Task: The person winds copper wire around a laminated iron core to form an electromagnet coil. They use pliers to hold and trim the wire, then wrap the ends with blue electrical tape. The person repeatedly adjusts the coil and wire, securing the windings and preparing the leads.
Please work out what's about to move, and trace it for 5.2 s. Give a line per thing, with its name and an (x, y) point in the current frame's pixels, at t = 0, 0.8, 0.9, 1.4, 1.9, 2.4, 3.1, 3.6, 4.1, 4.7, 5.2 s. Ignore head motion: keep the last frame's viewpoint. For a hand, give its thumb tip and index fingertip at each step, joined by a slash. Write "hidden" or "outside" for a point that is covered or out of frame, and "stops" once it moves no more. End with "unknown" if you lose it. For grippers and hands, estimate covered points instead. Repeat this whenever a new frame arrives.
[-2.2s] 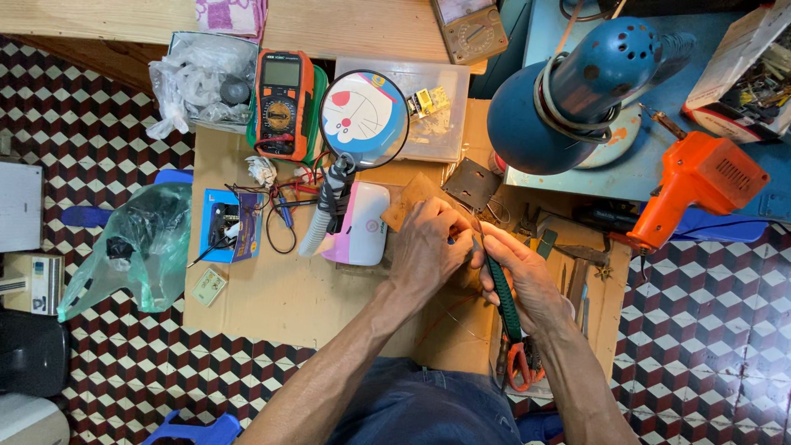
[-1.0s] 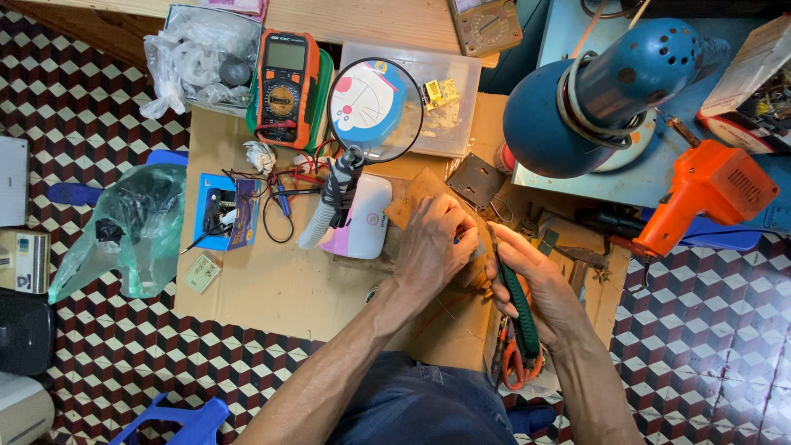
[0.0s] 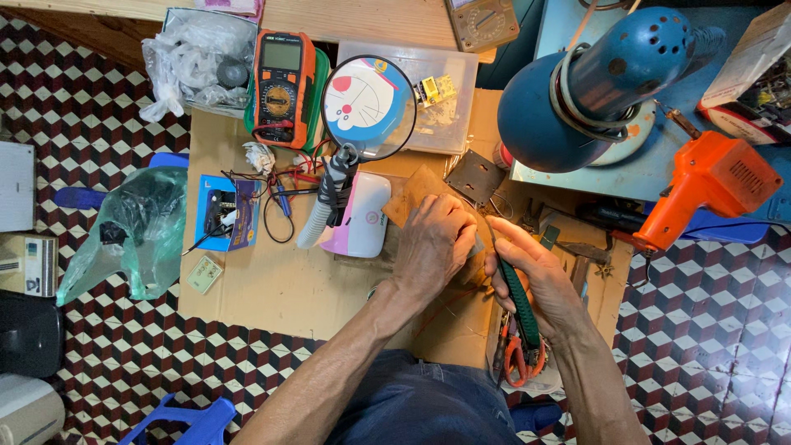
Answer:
green-handled utility knife: (517, 292) (518, 284) (521, 280) (529, 275) (511, 235) (527, 263) (523, 287) (508, 292) (516, 287) (507, 296) (519, 290)
right hand: (504, 243)/(491, 220) (506, 236)/(485, 220) (510, 232)/(489, 216) (516, 229)/(497, 210) (480, 231)/(493, 223) (485, 224)/(490, 238) (517, 230)/(493, 221) (492, 241)/(480, 223) (501, 232)/(482, 221) (488, 238)/(476, 223) (499, 230)/(483, 216)

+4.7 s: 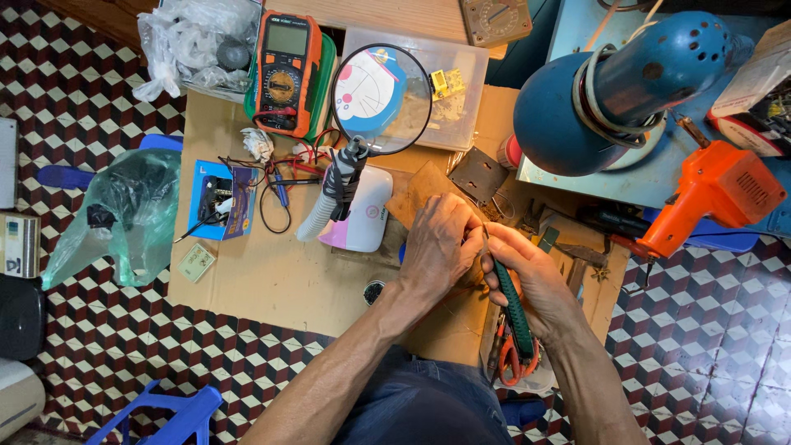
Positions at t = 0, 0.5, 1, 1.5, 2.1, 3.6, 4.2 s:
green-handled utility knife: (510, 300) (523, 295) (518, 295) (592, 330) (538, 359) hidden (542, 350)
thin copper wire piece: hidden hidden hidden hidden hidden (565, 387) (539, 316)
left hand: (476, 230)/(470, 229) (476, 229)/(469, 228) (475, 227)/(470, 227) (477, 236)/(471, 235) (398, 288)/(405, 270) (557, 424)/(559, 377) (526, 317)/(522, 310)
right hand: (494, 241)/(481, 225) (506, 234)/(489, 218) (499, 242)/(485, 225) (614, 287)/(602, 267) (554, 339)/(553, 335) (541, 392)/(594, 334) (546, 349)/(547, 338)

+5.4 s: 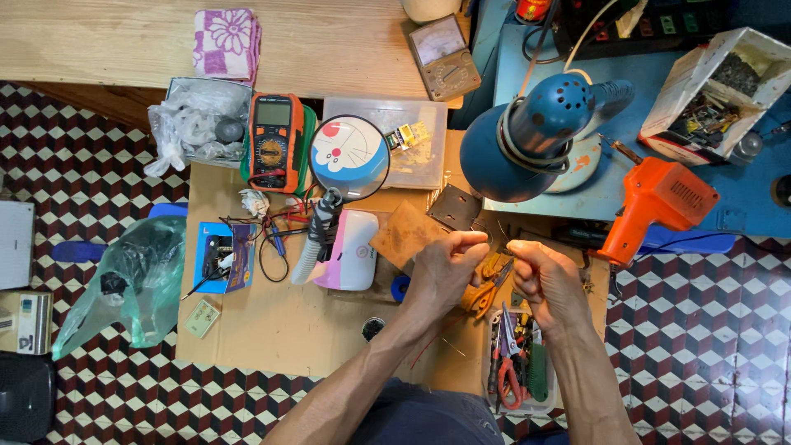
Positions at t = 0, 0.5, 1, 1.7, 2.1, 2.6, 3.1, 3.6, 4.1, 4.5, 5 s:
green-handled utility knife: (538, 358) (538, 358) (538, 358) (538, 350) (553, 397) (513, 388) (505, 393) (509, 396) (536, 375) (513, 399) (510, 394)
thin copper wire piece: (498, 245) (536, 304) (519, 342) (488, 319) (486, 323) (486, 336) (477, 325) (474, 331) stops
left hand: (483, 246)/(484, 240) (529, 304)/(524, 304) (503, 351)/(500, 351) (479, 317)/(479, 326) (478, 321)/(479, 332) (476, 334)/(475, 340) (470, 326)/(470, 327) (467, 332)/(462, 333) (460, 332)/(460, 333) (459, 329)/(457, 338) (461, 336)/(460, 341)
right hand: (518, 246)/(518, 251) (549, 310)/(541, 300) (555, 330)/(544, 331) (528, 354)/(542, 350) (557, 365)/(548, 348) (504, 349)/(484, 325) (500, 347)/(484, 318) (497, 346)/(474, 325) (531, 328)/(505, 309) (500, 359)/(484, 325) (499, 353)/(477, 329)

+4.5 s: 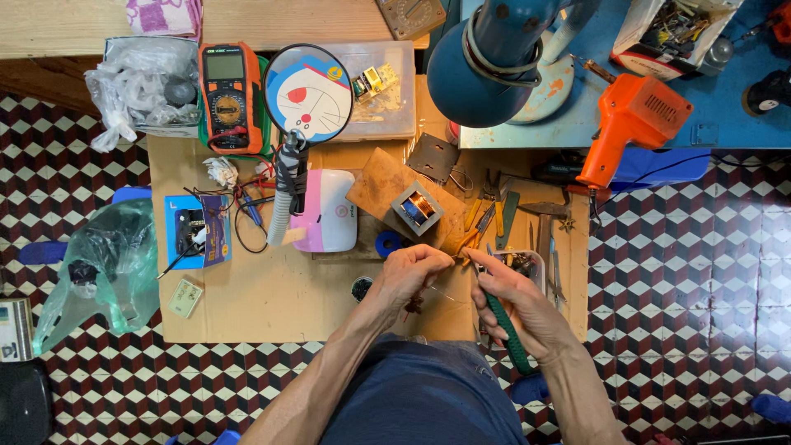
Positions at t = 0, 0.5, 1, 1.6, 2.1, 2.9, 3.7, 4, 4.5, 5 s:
green-handled utility knife: (503, 321) (500, 318) (505, 330) (508, 314) (491, 333) (520, 265) (511, 201) (498, 227) (499, 228) (489, 243)
thin copper wire piece: (456, 258) (456, 263) (452, 255) (447, 262) (448, 262) (412, 219) (454, 145) (447, 151) (442, 165) (441, 170)
left hand: (444, 259)/(444, 270) (447, 265)/(447, 271) (442, 257)/(438, 256) (440, 273)/(435, 271) (441, 272)/(433, 268) (405, 226)/(399, 222) (432, 158)/(427, 152) (431, 151)/(426, 153) (429, 173)/(430, 180) (437, 178)/(439, 185)
right hand: (487, 279)/(469, 254) (486, 276)/(463, 258) (492, 282)/(475, 256) (490, 263)/(467, 247) (474, 282)/(462, 257) (509, 208)/(489, 187) (499, 140)/(487, 144) (486, 171)/(470, 160) (482, 176)/(453, 163) (474, 193)/(449, 175)

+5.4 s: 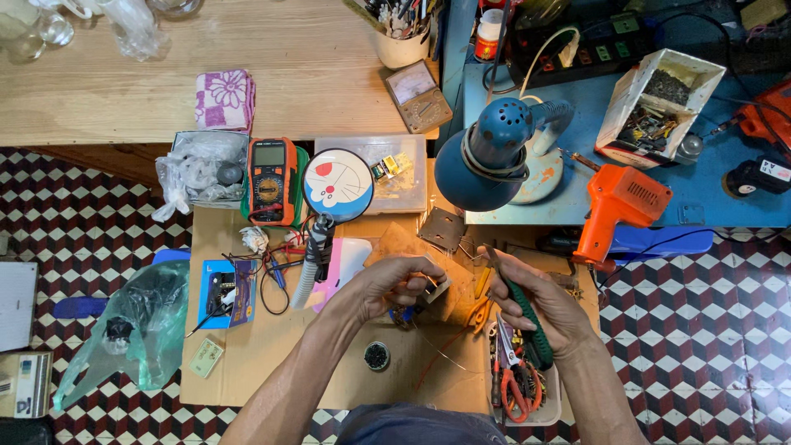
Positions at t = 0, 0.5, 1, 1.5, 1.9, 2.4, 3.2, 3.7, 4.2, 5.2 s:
green-handled utility knife: (524, 311) (522, 319) (476, 300) (472, 299) (488, 296) (514, 299) (481, 305) (519, 292) (500, 323) (502, 335)
thin copper wire piece: (435, 279) (464, 237) (447, 225) (446, 230) (436, 245) (431, 245) (439, 244) (430, 250) (459, 271) (461, 270)
left hand: (436, 268)/(437, 278) (448, 248)/(443, 252) (439, 247)/(432, 244) (425, 251)/(429, 245) (419, 263)/(417, 258) (426, 256)/(418, 254) (426, 262)/(428, 257) (423, 256)/(417, 256) (449, 271)/(443, 278) (453, 274)/(451, 280)
right hand: (509, 265)/(482, 252) (512, 270)/(494, 251) (464, 247)/(448, 237) (455, 250)/(440, 236) (473, 248)/(455, 236) (506, 250)/(489, 236) (460, 257)/(440, 245) (508, 242)/(486, 231) (481, 278)/(458, 264) (478, 286)/(464, 269)

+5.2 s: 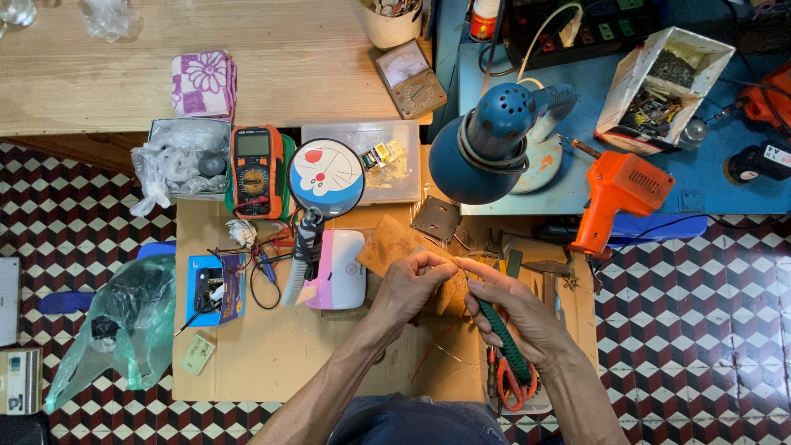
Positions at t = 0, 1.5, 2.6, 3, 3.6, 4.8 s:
green-handled utility knife: (501, 330) (521, 290) (492, 305) (516, 305) (498, 306) (510, 319)
thin copper wire piece: (457, 263) (442, 267) (455, 240) (439, 241) (444, 245) (458, 274)
left hand: (449, 268)/(447, 274) (438, 272)/(423, 266) (431, 261)/(438, 248) (428, 260)/(418, 255) (436, 255)/(429, 253) (447, 272)/(441, 279)
right hand: (476, 281)/(461, 262) (503, 240)/(483, 232) (470, 249)/(450, 242) (501, 250)/(478, 235) (474, 255)/(449, 245) (488, 275)/(458, 264)

